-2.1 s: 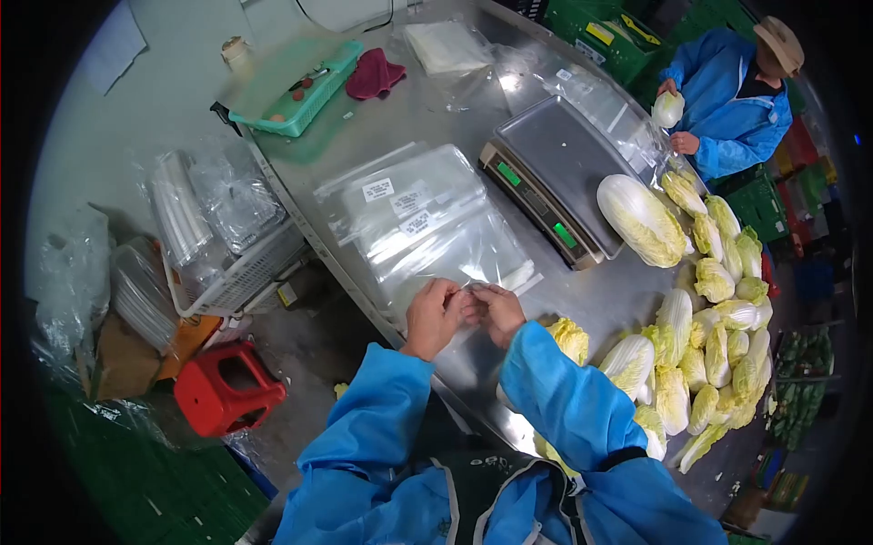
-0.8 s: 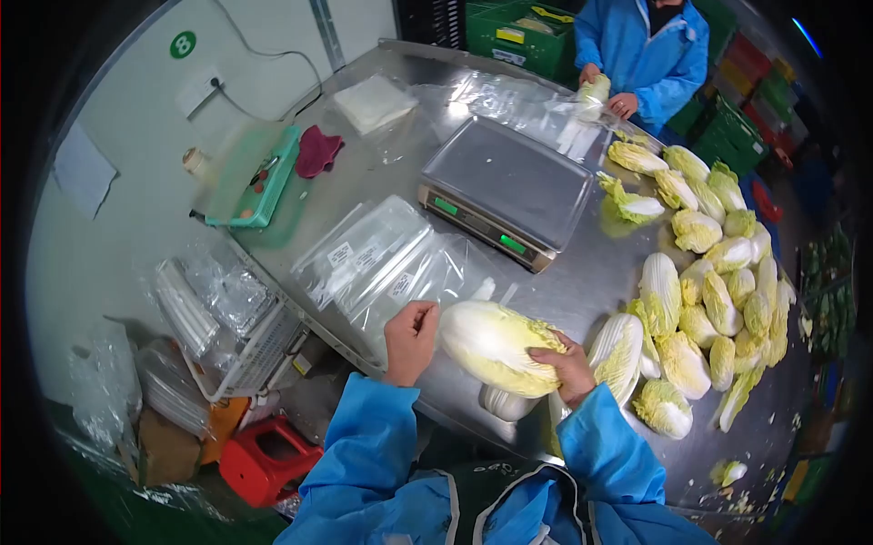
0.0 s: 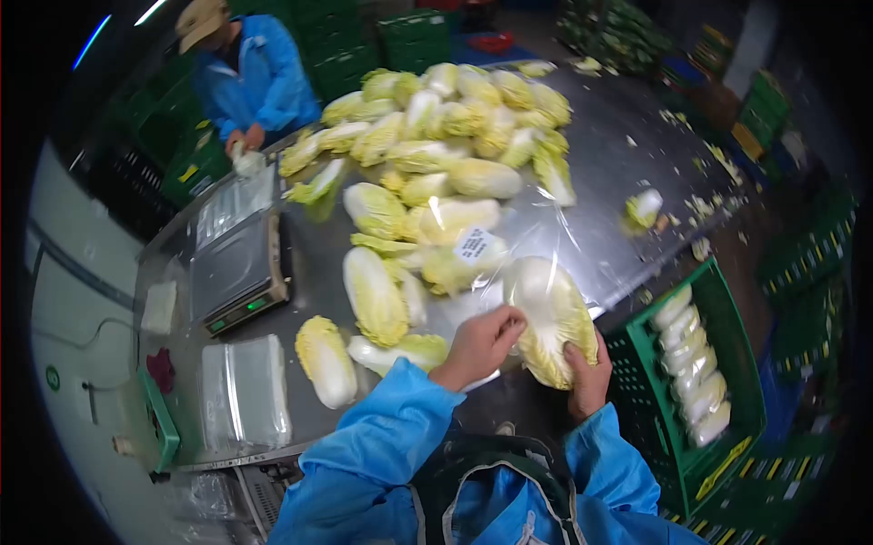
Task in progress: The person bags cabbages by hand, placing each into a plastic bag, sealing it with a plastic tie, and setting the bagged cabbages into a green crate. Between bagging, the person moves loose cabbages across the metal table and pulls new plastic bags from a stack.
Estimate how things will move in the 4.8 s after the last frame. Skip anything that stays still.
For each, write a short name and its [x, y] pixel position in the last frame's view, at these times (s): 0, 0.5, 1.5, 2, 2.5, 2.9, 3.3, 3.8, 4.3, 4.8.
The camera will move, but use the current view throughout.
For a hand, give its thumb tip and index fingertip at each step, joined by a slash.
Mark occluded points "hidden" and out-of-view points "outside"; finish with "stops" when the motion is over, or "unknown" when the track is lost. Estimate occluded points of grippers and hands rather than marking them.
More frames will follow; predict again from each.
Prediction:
napa cabbage: [550, 320] [594, 344] [576, 307] [580, 298] [582, 297] [567, 297] stops
clear labeled plastic bag: [511, 279] [568, 314] [559, 301] [556, 301] [561, 303] [550, 313] [557, 324] [551, 327] [557, 321] [556, 321]
thin white plastic strip: hidden hidden hidden [547, 366] [543, 385] [531, 398] [555, 399] [557, 397] [507, 384] hidden
left hand: [522, 328]/[519, 322] [540, 336]/[552, 339] [604, 350]/[611, 343] [544, 353]/[545, 352] [537, 361]/[535, 364] [520, 382]/[518, 385] [520, 364]/[519, 371] [520, 361]/[513, 367] [507, 360]/[511, 359] [485, 361]/[480, 348]
right hand: [569, 346]/[580, 322] [612, 364]/[602, 353] [582, 335]/[587, 326] [590, 315]/[586, 311] [590, 311]/[588, 309] [582, 305]/[588, 314] [602, 391]/[602, 382] [602, 359]/[601, 369] [518, 392]/[512, 373] [598, 474]/[597, 469]

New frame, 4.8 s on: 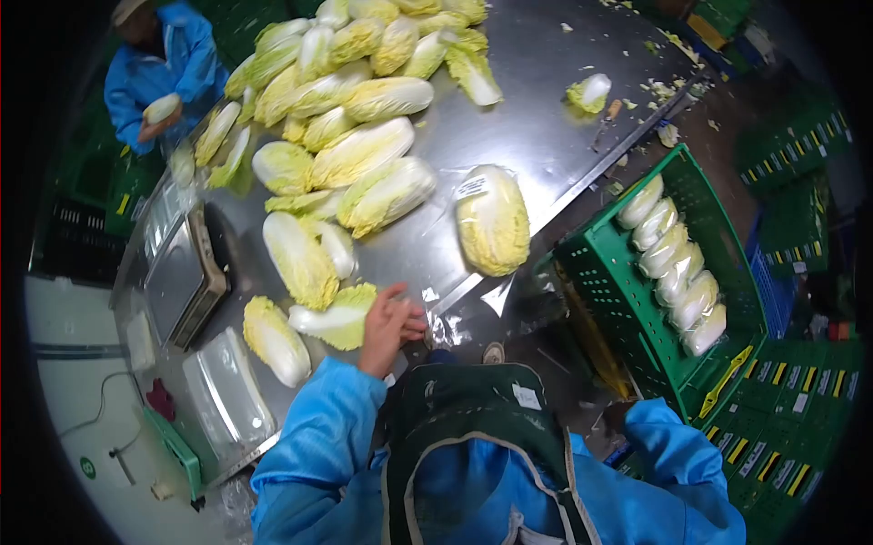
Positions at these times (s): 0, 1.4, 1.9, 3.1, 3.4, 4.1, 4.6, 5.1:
napa cabbage: [492, 219] [492, 219] [492, 219] [486, 285] [514, 373] [660, 384] [716, 349] [714, 369]
clear labeled plastic bag: [490, 243] [477, 235] [472, 236] [493, 268] [528, 353] [672, 384] [727, 352] [723, 369]
left hand: [412, 307]/[407, 291] [415, 280]/[417, 294] [415, 280]/[418, 275] [477, 215]/[477, 218] [455, 320]/[486, 310] [662, 350]/[654, 349] [722, 324]/[722, 337] [725, 347]/[715, 350]
right hand: [586, 402]/[584, 396] [529, 243]/[533, 262] [509, 252]/[518, 213] [509, 261]/[496, 248] [567, 320]/[529, 332] [712, 374]/[688, 375] [749, 393]/[741, 355] [736, 379]/[736, 358]

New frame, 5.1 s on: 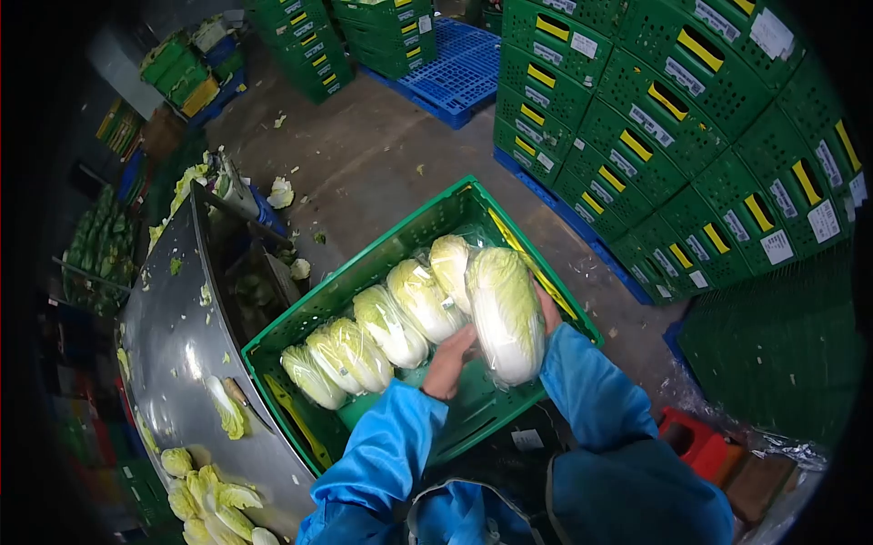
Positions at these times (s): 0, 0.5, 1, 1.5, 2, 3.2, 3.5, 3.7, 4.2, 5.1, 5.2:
napa cabbage: [506, 313] [492, 279] [487, 256] [486, 256] [484, 255] [471, 245] [470, 247] [470, 245] [475, 251] [467, 251] [467, 251]
clear labeled plastic bag: [506, 313] [491, 274] [485, 251] [486, 252] [483, 252] [469, 243] [468, 245] [468, 243] [475, 249] [466, 251] [466, 251]
left hand: [469, 327]/[478, 319] [482, 279]/[488, 275] [490, 255]/[486, 261] [492, 276]/[471, 267] [471, 254]/[465, 261] [448, 255]/[441, 239] [450, 266]/[436, 243] [440, 275]/[430, 252] [459, 282]/[443, 248] [453, 301]/[470, 298] [453, 303]/[470, 300]
right hand: [527, 273]/[495, 276] [529, 284]/[531, 283] [521, 262]/[502, 268] [503, 269]/[511, 276] [498, 267]/[506, 277] [474, 282]/[465, 253] [483, 277]/[462, 256] [481, 275]/[456, 257] [474, 282]/[457, 259] stops

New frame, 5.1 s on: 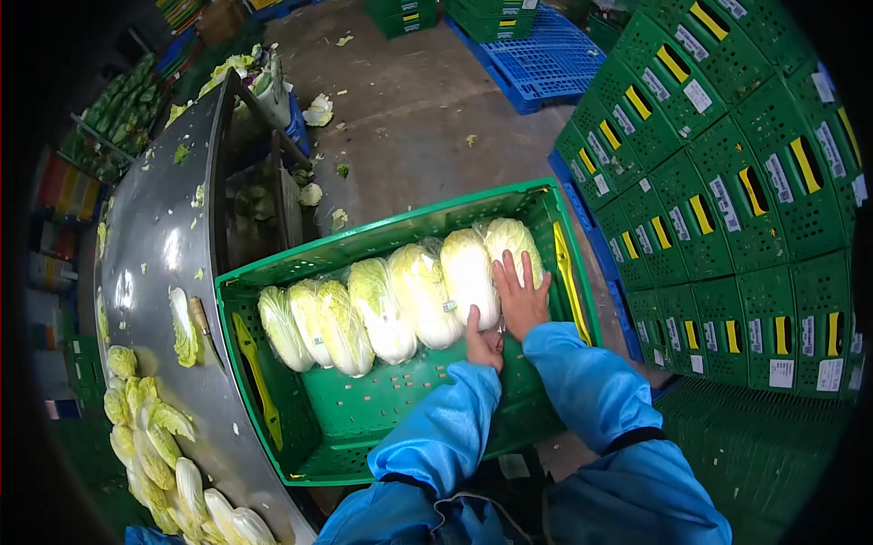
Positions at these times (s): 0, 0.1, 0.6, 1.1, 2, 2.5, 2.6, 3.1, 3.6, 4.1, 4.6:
napa cabbage: [514, 262] [513, 260] [518, 262] [474, 338] hidden hidden hidden hidden hidden hidden hidden
clear labeled plastic bag: [514, 262] [513, 260] [518, 262] [474, 338] hidden hidden hidden hidden hidden hidden hidden
large napa cabbage: [222, 515] [222, 515] [222, 515] [222, 515] [223, 540] outside outside outside outside outside outside
bagged napa cabbage: [471, 278] [469, 278] [469, 277] [429, 339] hidden hidden hidden hidden hidden hidden hidden
left hand: [473, 304]/[490, 306] [471, 307]/[488, 307] [472, 308]/[505, 311] [312, 491]/[319, 467] outside outside outside outside outside outside outside
right hand: [507, 292]/[499, 261] [501, 290]/[493, 261] [495, 298]/[492, 261] [439, 416]/[431, 408] [211, 503]/[209, 488] [234, 530]/[227, 511] [233, 525]/[230, 511] outside outside outside outside

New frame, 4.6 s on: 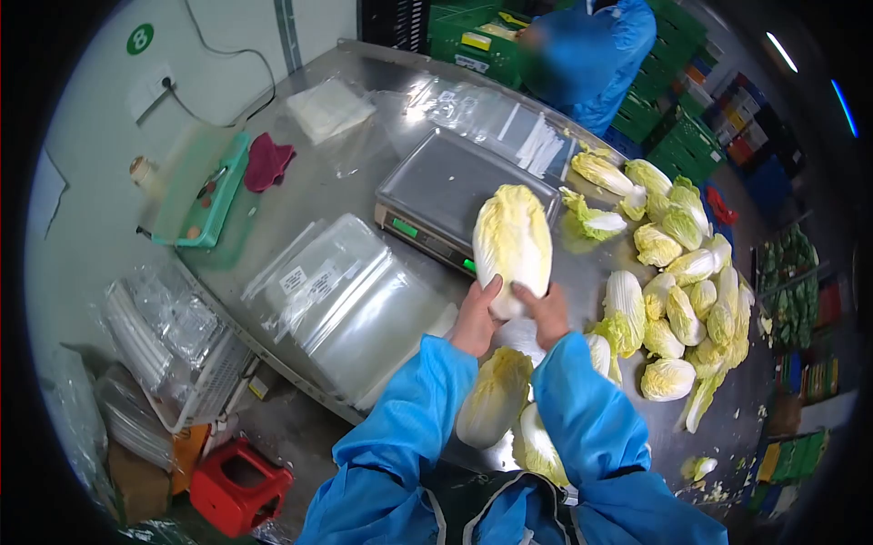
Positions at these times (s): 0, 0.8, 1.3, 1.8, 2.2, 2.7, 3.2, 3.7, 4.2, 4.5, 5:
large napa cabbage: [513, 249] [668, 357] [672, 408] [673, 390] [651, 366] [589, 377] [533, 237] stops
clear labeled plastic bag: [291, 278] [291, 278] [291, 278] [291, 278] [291, 278] [291, 278] [291, 278] [291, 278] [288, 283] [299, 272] [321, 273]
yellow cabbage leaf: hidden [665, 345] [716, 404] [703, 411] stops
pale cabbage leaf: hidden hidden hidden [703, 389] [659, 483] stops
left hand: [496, 284]/[497, 279] [647, 389]/[648, 373] [654, 421]/[656, 418] [668, 430]/[662, 400] [644, 399]/[638, 380] [565, 397]/[565, 367] [396, 356]/[385, 336] [393, 342]/[391, 341] [307, 296]/[290, 283] [277, 293]/[269, 287] [308, 324]/[294, 330]
right hand: [514, 287]/[527, 281] [697, 392]/[686, 381] [729, 438]/[721, 436] [699, 416]/[697, 405] [707, 426]/[706, 417] [639, 345]/[620, 326] [585, 249]/[572, 243] [428, 332]/[424, 331] [470, 314]/[469, 313] [501, 297]/[493, 293] [438, 501]/[382, 455]

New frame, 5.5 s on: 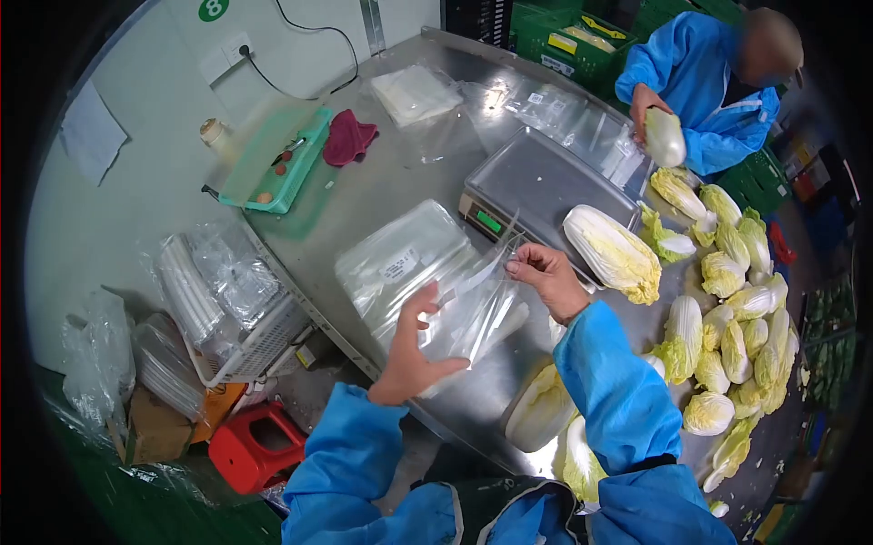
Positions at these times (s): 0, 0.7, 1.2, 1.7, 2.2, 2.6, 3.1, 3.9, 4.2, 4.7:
large napa cabbage: [612, 253] [631, 246] [631, 350] [546, 464] [500, 473] [485, 448] [488, 440] [479, 428] [469, 428] [462, 424]
clear labeled plastic bag: [471, 297] [409, 291] [458, 342] [485, 381] [474, 374] [467, 389] [508, 415] [490, 408] [488, 416] [473, 418]
left hand: [457, 335]/[446, 321] [402, 285]/[383, 241] [512, 366]/[513, 359] [473, 427]/[470, 410] [458, 409]/[455, 402] [456, 426]/[454, 420] [447, 434]/[442, 429] [444, 423]/[466, 413] [423, 439]/[434, 430] [426, 450]/[433, 450]
right hand: [508, 265]/[509, 270] [638, 264]/[648, 233] [665, 370]/[645, 354] [578, 470]/[560, 464] [535, 484]/[520, 474] [513, 458]/[500, 445] [518, 454]/[506, 442] [514, 440]/[497, 430] [500, 439]/[485, 427] [484, 440]/[470, 423]

